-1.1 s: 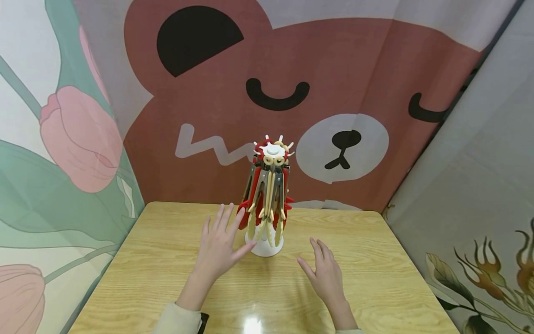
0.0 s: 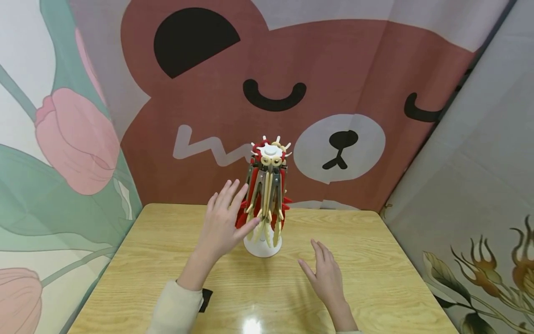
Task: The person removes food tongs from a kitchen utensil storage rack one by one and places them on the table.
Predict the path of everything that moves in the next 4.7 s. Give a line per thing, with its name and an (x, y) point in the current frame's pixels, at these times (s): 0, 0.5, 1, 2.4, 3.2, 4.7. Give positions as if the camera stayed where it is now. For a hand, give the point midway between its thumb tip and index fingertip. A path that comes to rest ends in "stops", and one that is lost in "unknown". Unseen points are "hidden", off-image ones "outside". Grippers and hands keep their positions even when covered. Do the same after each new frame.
left hand: (255, 203) (257, 194) (263, 186) (274, 161) (272, 155) (273, 152)
right hand: (309, 252) (309, 253) (309, 254) (307, 259) (304, 264) (300, 257)

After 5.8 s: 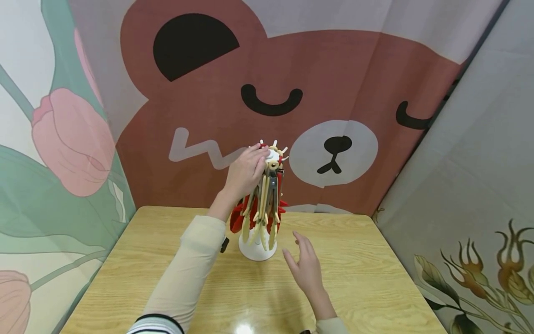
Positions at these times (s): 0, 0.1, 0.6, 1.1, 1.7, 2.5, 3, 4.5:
right hand: (291, 242) (290, 241) (283, 234) (279, 225) (274, 218) (270, 214) (271, 215) (275, 220)

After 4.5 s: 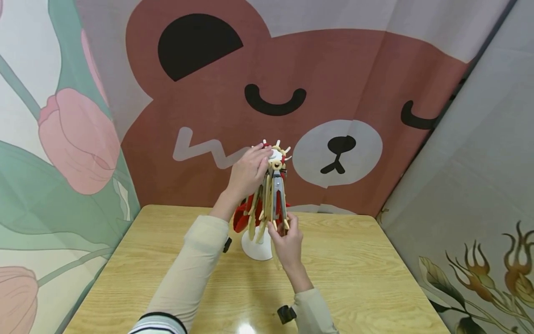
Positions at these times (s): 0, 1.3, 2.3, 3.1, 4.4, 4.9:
beige and steel food tongs: (278, 208) (281, 211) (287, 218) (291, 227) (292, 239) (290, 245)
right hand: (278, 220) (280, 220) (286, 224) (288, 231) (293, 242) (291, 247)

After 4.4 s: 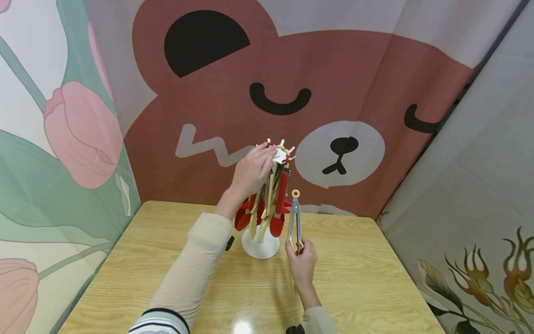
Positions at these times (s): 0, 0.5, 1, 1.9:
beige and steel food tongs: (295, 238) (292, 245) (290, 249) (289, 252)
right hand: (295, 241) (292, 246) (291, 250) (290, 257)

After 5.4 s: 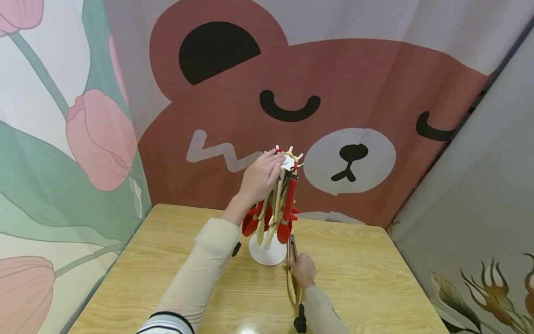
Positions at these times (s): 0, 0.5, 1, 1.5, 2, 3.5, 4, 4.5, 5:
right hand: (292, 265) (293, 267) (292, 266) (293, 266) (294, 264) (303, 228) (306, 217) (305, 212) (296, 210)

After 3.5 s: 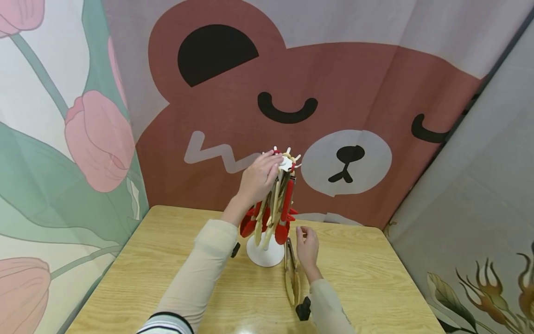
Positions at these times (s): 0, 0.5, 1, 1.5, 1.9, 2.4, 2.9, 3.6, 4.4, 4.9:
right hand: (301, 228) (303, 217) (302, 212) (293, 211) (287, 210) stops

